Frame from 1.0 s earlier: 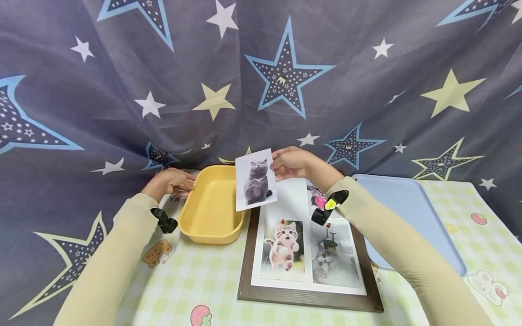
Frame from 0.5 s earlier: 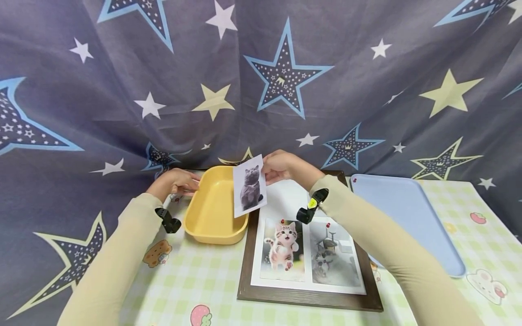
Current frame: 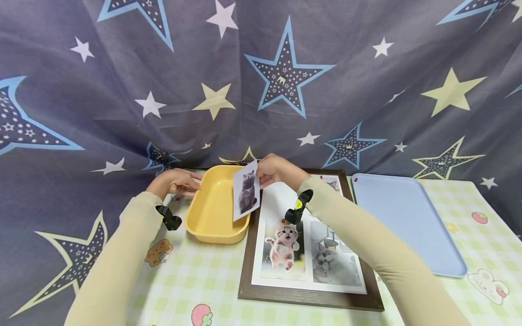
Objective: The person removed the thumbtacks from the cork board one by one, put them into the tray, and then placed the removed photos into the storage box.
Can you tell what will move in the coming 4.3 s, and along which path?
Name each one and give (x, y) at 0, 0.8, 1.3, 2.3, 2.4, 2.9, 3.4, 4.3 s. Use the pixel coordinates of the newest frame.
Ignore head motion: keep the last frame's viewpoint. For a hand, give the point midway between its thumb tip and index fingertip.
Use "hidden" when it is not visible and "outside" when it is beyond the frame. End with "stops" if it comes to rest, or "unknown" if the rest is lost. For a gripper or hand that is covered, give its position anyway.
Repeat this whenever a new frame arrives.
grey cat photo: (246, 190) (241, 195) (237, 198) (231, 200) (230, 200) (228, 200) (227, 202) (220, 205)
right hand: (250, 174) (247, 178) (242, 180) (240, 179) (239, 179) (239, 180) (238, 179) (230, 186)

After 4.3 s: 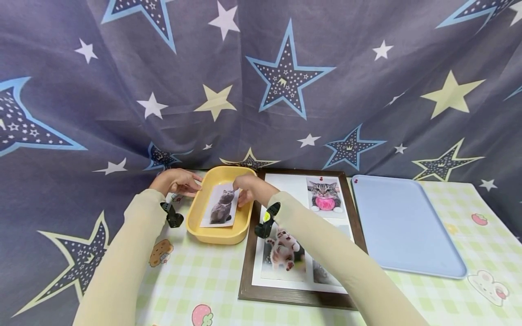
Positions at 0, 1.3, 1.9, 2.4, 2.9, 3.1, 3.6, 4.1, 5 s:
left hand: (197, 186) (197, 186) (197, 186) (197, 185) (197, 185) (197, 186) (208, 169) (264, 159) (304, 179)
right hand: (230, 186) (230, 188) (230, 188) (228, 189) (231, 189) (236, 187) (263, 178) (303, 169) (320, 186)

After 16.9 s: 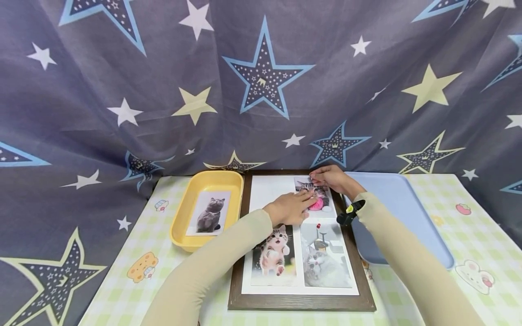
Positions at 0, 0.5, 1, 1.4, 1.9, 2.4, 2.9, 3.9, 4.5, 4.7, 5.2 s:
red thumbtack: (311, 177) (315, 175) (329, 170) (344, 169) (355, 170) (358, 174) (356, 176) (356, 181) stops
right hand: (304, 175) (308, 172) (322, 166) (335, 164) (346, 166) (350, 173) (347, 177) (347, 181) stops

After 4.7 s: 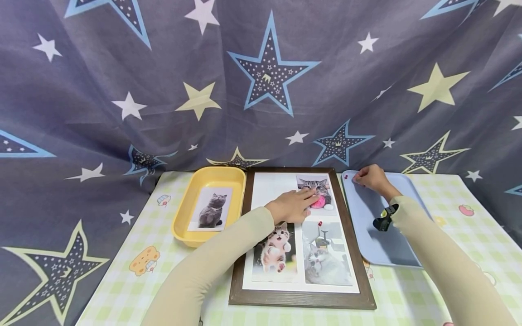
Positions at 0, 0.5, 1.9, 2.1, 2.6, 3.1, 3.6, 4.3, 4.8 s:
right hand: (348, 180) (348, 180) (348, 179) (348, 179) (339, 170) (318, 167) (314, 170) stops

